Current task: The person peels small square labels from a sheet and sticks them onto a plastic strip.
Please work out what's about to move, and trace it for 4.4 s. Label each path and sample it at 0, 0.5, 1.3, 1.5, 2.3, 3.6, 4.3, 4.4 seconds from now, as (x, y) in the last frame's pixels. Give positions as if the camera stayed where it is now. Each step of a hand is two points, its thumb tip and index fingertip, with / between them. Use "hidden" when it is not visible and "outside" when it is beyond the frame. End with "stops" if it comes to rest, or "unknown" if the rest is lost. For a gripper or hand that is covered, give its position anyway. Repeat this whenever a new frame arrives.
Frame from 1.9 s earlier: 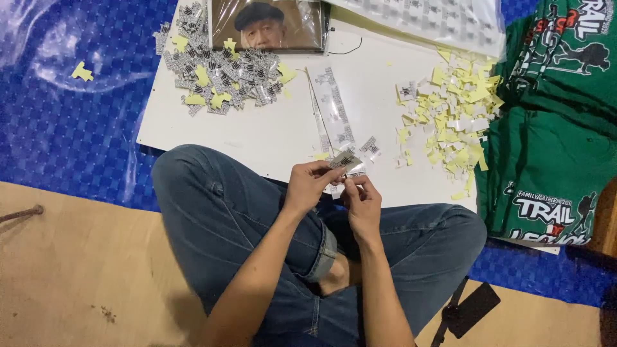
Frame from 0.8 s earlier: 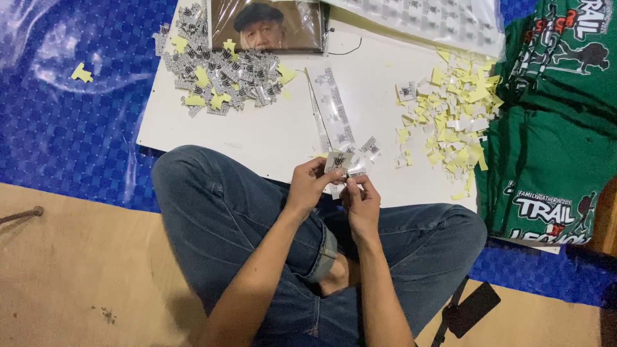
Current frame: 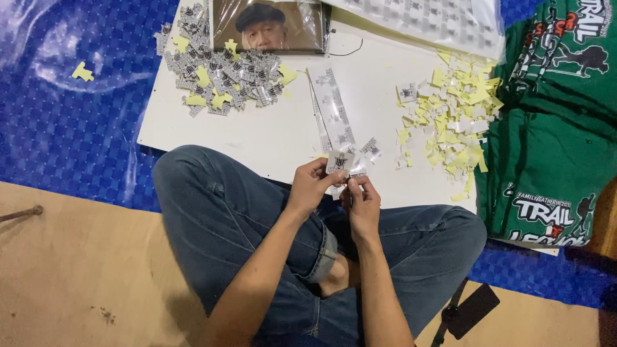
small printed label: (339, 163) (337, 167) (334, 170) (334, 172) (335, 173) (334, 176) (337, 169) (336, 169)

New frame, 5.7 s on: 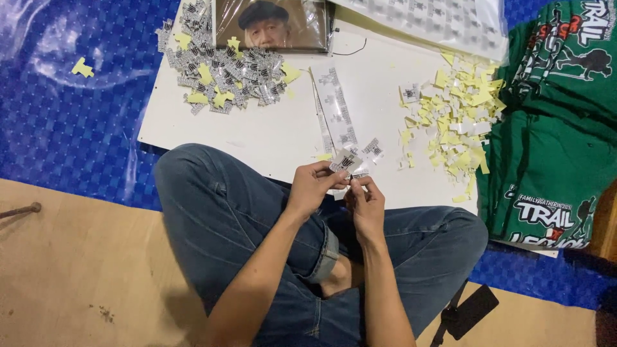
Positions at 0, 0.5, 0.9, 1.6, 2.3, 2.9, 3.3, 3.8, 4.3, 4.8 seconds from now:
small printed label: (345, 162) (346, 164) (346, 165) (348, 166) (348, 175) (350, 173) stops
left hand: (345, 175)/(343, 171) (345, 175)/(343, 169) (345, 177)/(343, 172) (344, 178)/(343, 173) (340, 184)/(344, 178) (342, 182)/(345, 176) (343, 183)/(346, 177) (347, 180)/(340, 185) (348, 181)/(346, 180) (349, 179)/(341, 186)

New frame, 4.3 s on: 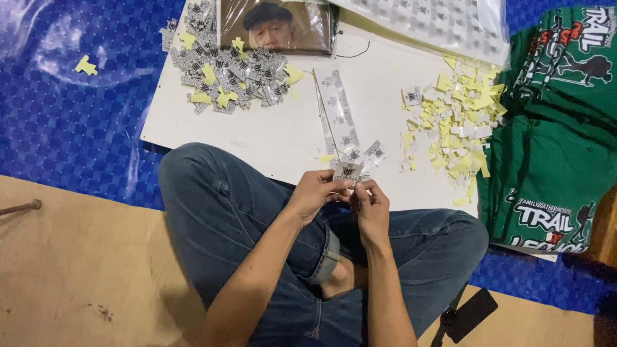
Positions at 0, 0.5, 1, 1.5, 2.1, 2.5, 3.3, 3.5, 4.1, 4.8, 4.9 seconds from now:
left hand: (349, 182)/(347, 181) (350, 180)/(342, 187) (342, 189)/(340, 191) (339, 192)/(340, 194) (339, 191)/(340, 191) (340, 192)/(340, 193) (343, 189)/(343, 192) stops
right hand: (358, 183)/(355, 195) (358, 183)/(355, 194) (351, 191)/(350, 200) (350, 196)/(350, 203) (351, 195)/(350, 202) (348, 195)/(347, 201) (353, 192)/(352, 200) (354, 193)/(352, 201) (353, 191)/(352, 199) (354, 185)/(352, 194) (355, 185)/(352, 195)

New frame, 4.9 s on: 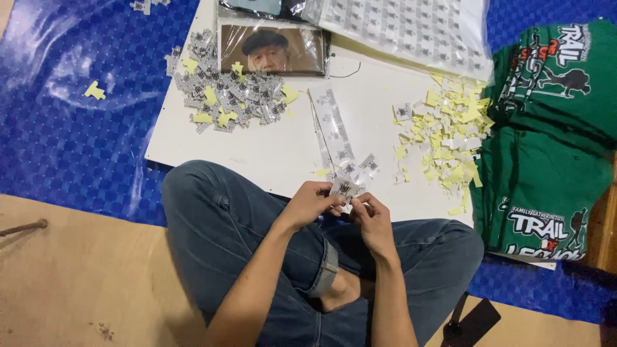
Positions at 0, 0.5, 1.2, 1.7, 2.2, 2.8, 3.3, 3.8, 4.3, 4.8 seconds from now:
small printed label: (346, 189) (349, 187) (342, 179) (338, 169) (342, 174) (342, 174) (340, 173) (344, 176) stops
small black snips: (349, 202) (355, 199) (361, 194) (366, 184) (353, 193) stops
left hand: (343, 199)/(339, 203) (348, 196)/(344, 193) (343, 185)/(343, 186) (342, 174)/(341, 174) (343, 179)/(342, 177) (344, 179)/(342, 182) (343, 177)/(342, 179) (345, 181)/(343, 183) stops
right hand: (353, 199)/(350, 208) (354, 197)/(350, 208) (367, 193)/(354, 198) (374, 189)/(362, 183) (359, 189)/(347, 197) (357, 190)/(348, 199) (357, 187)/(347, 203) (357, 187)/(347, 200) (358, 186)/(355, 204) (358, 188)/(350, 198)

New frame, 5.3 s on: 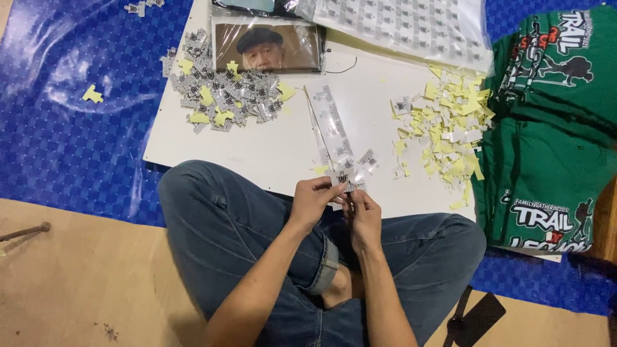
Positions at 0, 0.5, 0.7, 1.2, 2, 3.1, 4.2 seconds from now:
left hand: (345, 186)/(342, 191) (344, 186)/(337, 194) (344, 187)/(337, 195) (343, 186)/(336, 196) (344, 186)/(337, 193) (343, 187)/(342, 178) (342, 188)/(341, 182)

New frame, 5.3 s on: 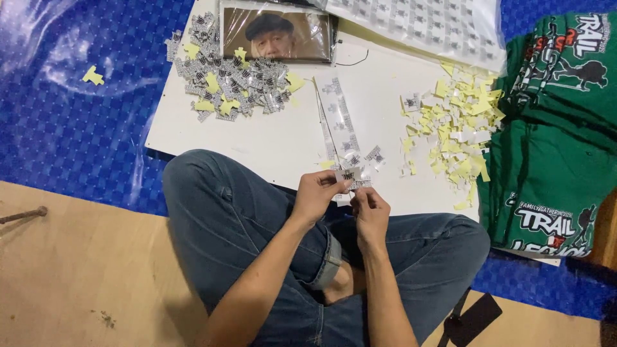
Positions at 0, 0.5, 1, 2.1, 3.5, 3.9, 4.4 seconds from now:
small printed label: (348, 176) (347, 174) (349, 178) (355, 184) (358, 186) (357, 187) (350, 183)

